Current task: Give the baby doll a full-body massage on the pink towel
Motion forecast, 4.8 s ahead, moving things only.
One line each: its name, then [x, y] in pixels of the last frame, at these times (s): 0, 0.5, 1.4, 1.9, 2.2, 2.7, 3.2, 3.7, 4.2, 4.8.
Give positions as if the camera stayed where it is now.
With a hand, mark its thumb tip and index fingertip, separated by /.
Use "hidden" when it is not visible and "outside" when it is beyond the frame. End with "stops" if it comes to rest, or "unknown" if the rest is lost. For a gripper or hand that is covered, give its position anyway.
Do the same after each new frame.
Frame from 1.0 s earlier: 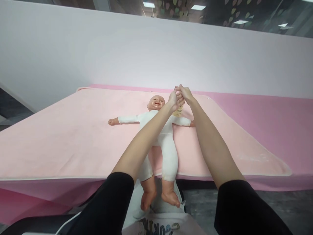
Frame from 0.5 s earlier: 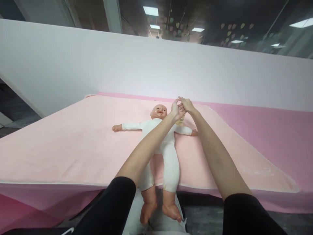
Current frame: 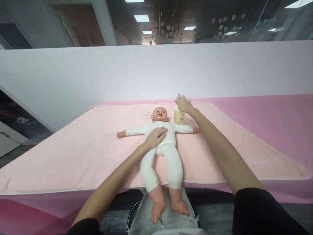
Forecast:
left hand: [167, 132]/[170, 129] [160, 135]/[158, 125] [148, 133]/[154, 126] [164, 140]/[170, 137] [160, 133]/[158, 125] [149, 129]/[151, 126] [154, 131]/[153, 123] [165, 138]/[169, 132] [157, 130]/[154, 124] [150, 127]/[150, 125]

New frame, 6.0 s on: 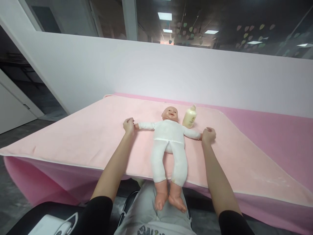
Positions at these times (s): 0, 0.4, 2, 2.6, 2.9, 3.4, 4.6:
right hand: [206, 131]/[206, 129] [205, 131]/[206, 130] [183, 130]/[178, 122] [182, 129]/[177, 122] [190, 126]/[194, 123] [188, 129]/[190, 119] [187, 129]/[187, 120]

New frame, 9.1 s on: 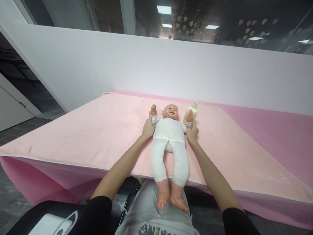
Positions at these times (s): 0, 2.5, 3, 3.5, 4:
left hand: [155, 123]/[150, 112] [152, 119]/[151, 118] [152, 117]/[153, 115] [159, 120]/[157, 123] [154, 131]/[153, 126]
right hand: [189, 127]/[190, 118] [190, 126]/[193, 126] [186, 121]/[187, 117] [180, 122]/[180, 120] [186, 135]/[187, 132]

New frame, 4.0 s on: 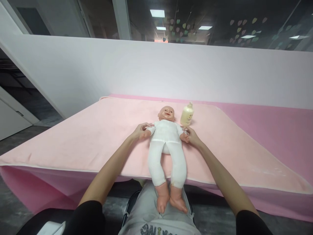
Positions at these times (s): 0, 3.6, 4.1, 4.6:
baby doll in white onesie: [166, 141] [162, 125] stops
left hand: [151, 133]/[151, 128] [145, 146]/[148, 144] [150, 114]/[150, 113] [150, 113]/[150, 113]
right hand: [183, 134]/[184, 131] [175, 121]/[176, 118] [175, 122]/[176, 118] unknown

